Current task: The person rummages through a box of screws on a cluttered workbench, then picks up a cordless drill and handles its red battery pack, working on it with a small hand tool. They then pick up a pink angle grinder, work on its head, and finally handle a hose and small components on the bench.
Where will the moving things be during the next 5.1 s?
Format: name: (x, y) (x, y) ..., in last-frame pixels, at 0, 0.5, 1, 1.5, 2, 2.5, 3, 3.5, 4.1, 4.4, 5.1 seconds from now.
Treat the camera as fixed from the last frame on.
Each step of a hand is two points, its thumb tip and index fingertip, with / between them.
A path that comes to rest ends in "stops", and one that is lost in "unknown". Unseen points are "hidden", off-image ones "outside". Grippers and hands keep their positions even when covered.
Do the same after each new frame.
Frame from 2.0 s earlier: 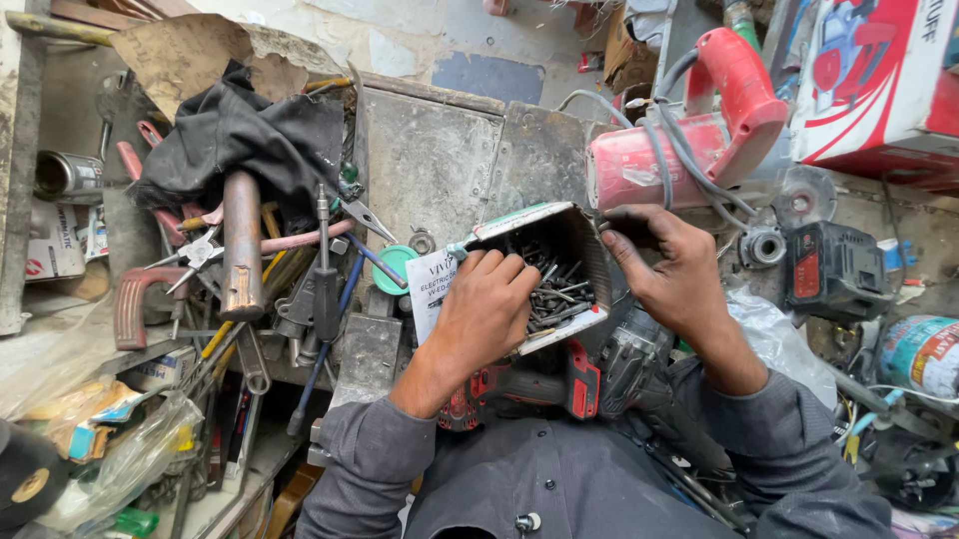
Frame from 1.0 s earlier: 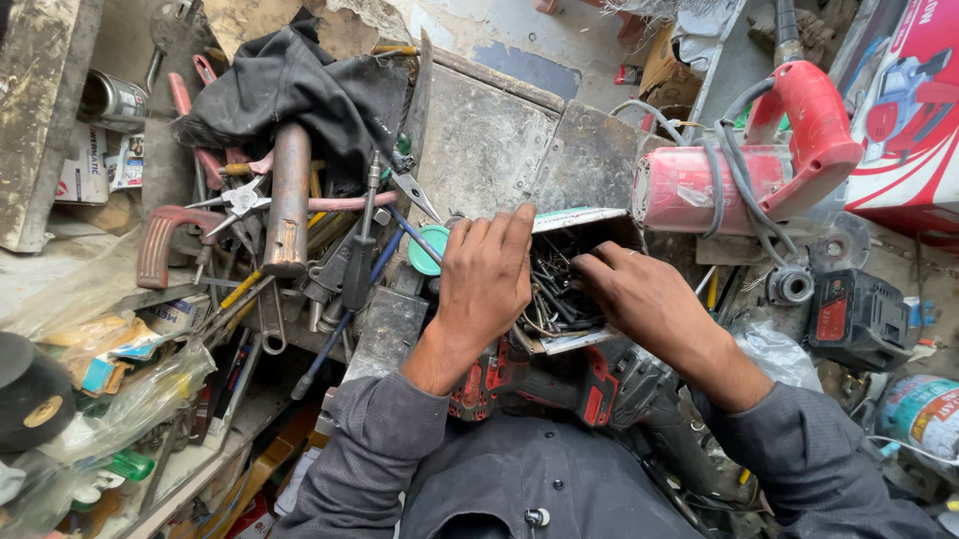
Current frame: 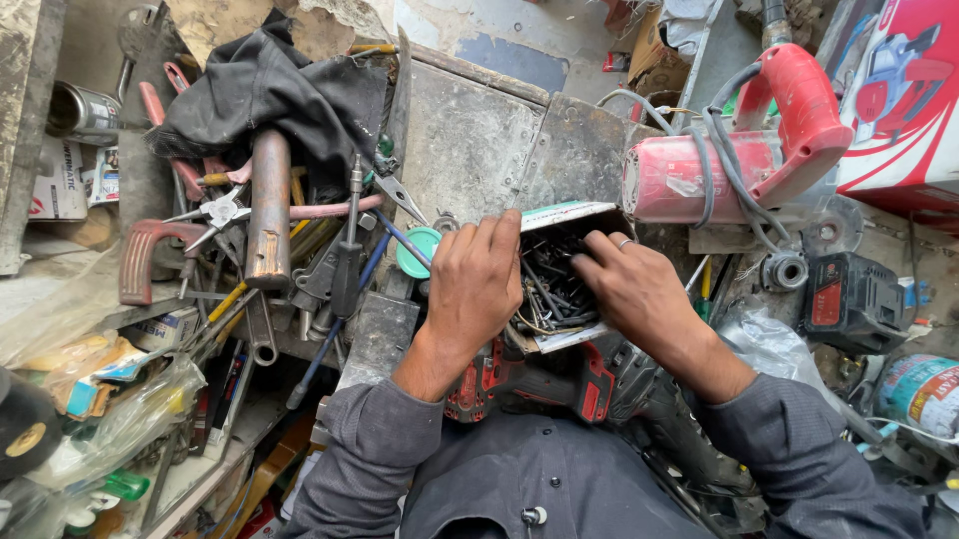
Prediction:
right hand: (598, 284)/(584, 269) (548, 331)/(548, 290) (604, 290)/(596, 270) (570, 289)/(556, 250) (568, 320)/(558, 297) (591, 279)/(596, 257) (580, 337)/(532, 320) (626, 259)/(601, 229) (577, 319)/(561, 301) (597, 281)/(598, 263) (571, 303)/(549, 283)

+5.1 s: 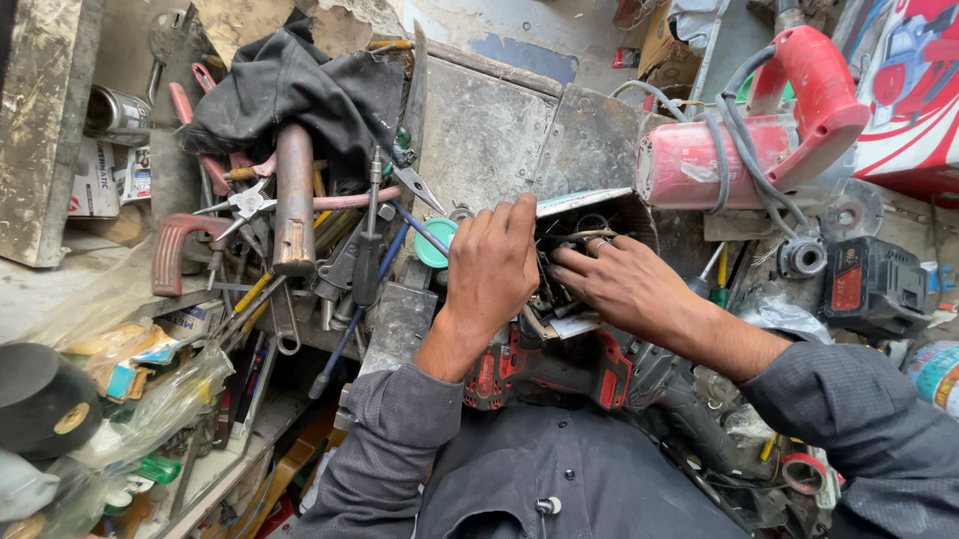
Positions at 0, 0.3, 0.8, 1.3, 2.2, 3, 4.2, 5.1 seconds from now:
open cardboard box of screws: (578, 262) (577, 263) (576, 263) (575, 264) (538, 242) (506, 251) hidden (555, 246)
left hand: (527, 232)/(528, 196) (529, 233)/(530, 196) (527, 232)/(528, 196) (565, 264)/(577, 233) (576, 260)/(554, 205) (546, 265)/(526, 213) (548, 156)/(541, 101) (593, 266)/(587, 228)
right hand: (586, 292)/(564, 273) (604, 293)/(585, 275) (624, 309)/(607, 280) (648, 353)/(655, 336) (714, 389)/(723, 374) (690, 363)/(698, 353) unknown

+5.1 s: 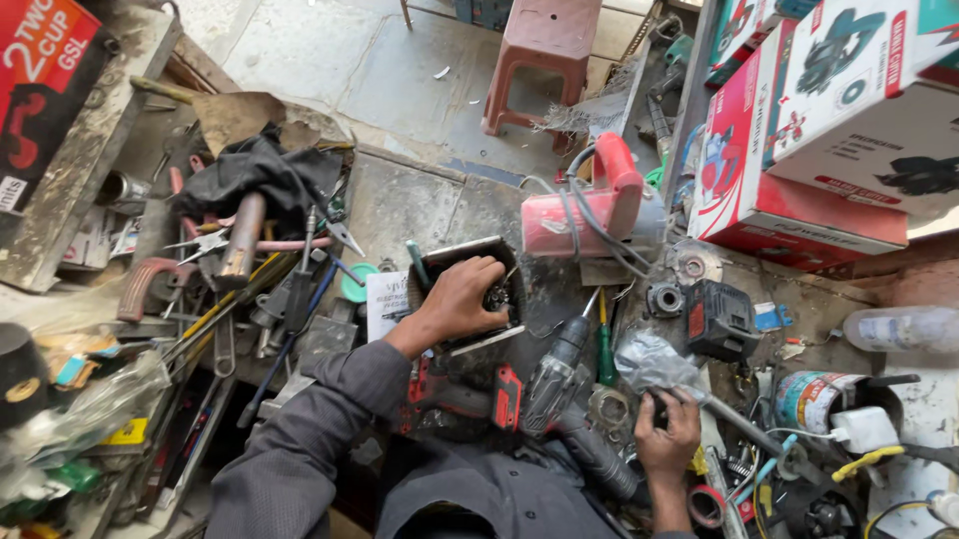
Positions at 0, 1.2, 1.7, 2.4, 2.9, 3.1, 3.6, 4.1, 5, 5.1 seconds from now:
open cardboard box of screws: (470, 295) (477, 302) (488, 304) (482, 298) (486, 308) (487, 310) (481, 305) stops
left hand: (504, 312)/(497, 279) (475, 350)/(463, 344) (471, 354)/(470, 352) (488, 337)/(488, 290) (480, 339)/(475, 322) (469, 330)/(470, 311) (466, 344)/(487, 284) (466, 344)/(481, 305) stops
right hand: (648, 397)/(655, 389) (541, 348)/(542, 331) (483, 293)/(504, 277) (468, 361)/(468, 322) (495, 301)/(504, 280) (494, 309)/(502, 287) (495, 350)/(491, 314) (500, 350)/(494, 327) (547, 280)/(549, 267) (549, 285)/(550, 273)

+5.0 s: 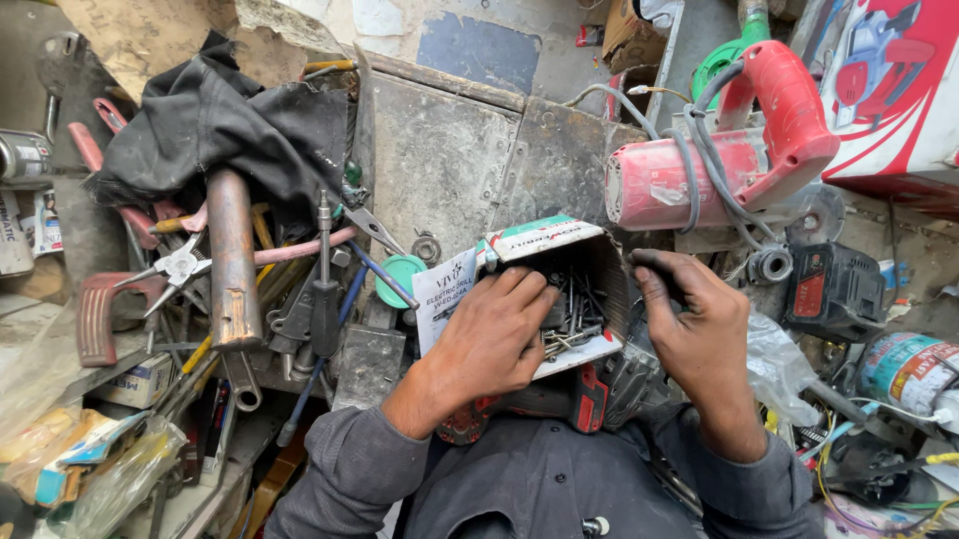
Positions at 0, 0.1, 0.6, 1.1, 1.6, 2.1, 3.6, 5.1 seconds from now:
open cardboard box of screws: (554, 295) (552, 294) (551, 293) (549, 294) (549, 293) (550, 290) (531, 228) (515, 245)
left hand: (532, 341)/(549, 295) (530, 342)/(546, 296) (530, 350)/(533, 306) (529, 346)/(536, 300) (544, 331)/(553, 276) (550, 305)/(551, 257) (480, 205)/(471, 181) (459, 227)/(468, 197)
right hand: (644, 268)/(645, 250) (644, 272)/(645, 255) (637, 279)/(639, 260) (643, 287)/(646, 267) (691, 335)/(693, 320) (670, 409)/(675, 393) (566, 478)/(571, 459) (560, 273)/(576, 258)

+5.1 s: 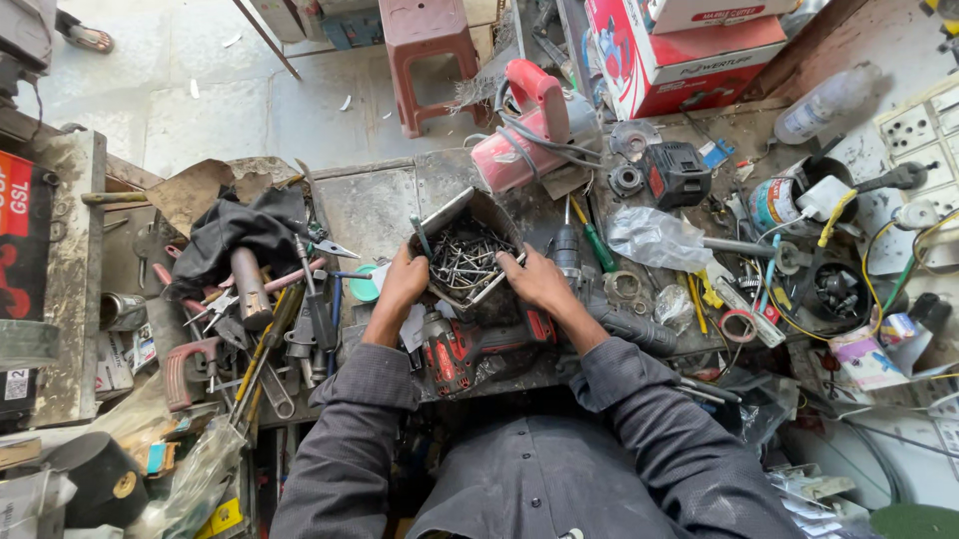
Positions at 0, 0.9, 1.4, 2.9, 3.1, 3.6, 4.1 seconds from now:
open cardboard box of screws: (466, 252) (636, 375) (663, 434) (745, 416) (749, 434) (737, 458) (727, 443)
left hand: (421, 257)/(423, 239) (568, 366)/(567, 318) (623, 429)/(596, 379) (621, 410)/(626, 383) (712, 423)/(735, 381) (727, 452)/(744, 447) (716, 457)/(759, 445)
right hand: (498, 248)/(516, 242) (658, 416)/(672, 381) (696, 472)/(688, 438) (759, 444)/(764, 427) (748, 465)/(748, 447) (734, 489)/(747, 475) (733, 474)/(739, 459)

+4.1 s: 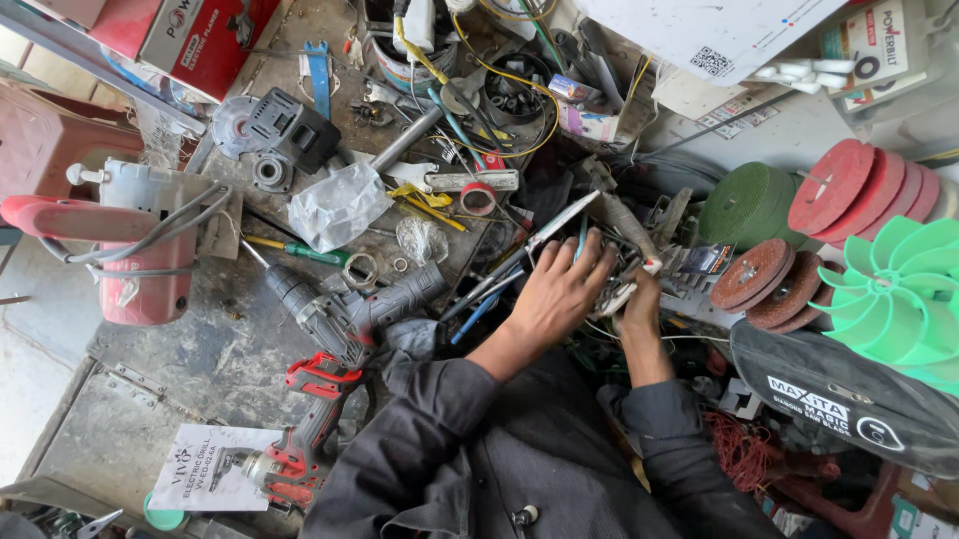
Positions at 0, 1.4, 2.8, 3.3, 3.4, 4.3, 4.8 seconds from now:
left hand: (592, 285)/(607, 245) (467, 353)/(460, 335) (443, 343)/(429, 328) (377, 385)/(347, 369) (371, 393)/(328, 374) (384, 387)/(339, 380) (381, 390)/(337, 383)
right hand: (630, 262)/(626, 245) (572, 151)/(560, 138) (547, 148)/(543, 132) (553, 115)/(532, 121) (567, 125)/(549, 130) (429, 230)/(421, 207) (436, 231)/(398, 200)

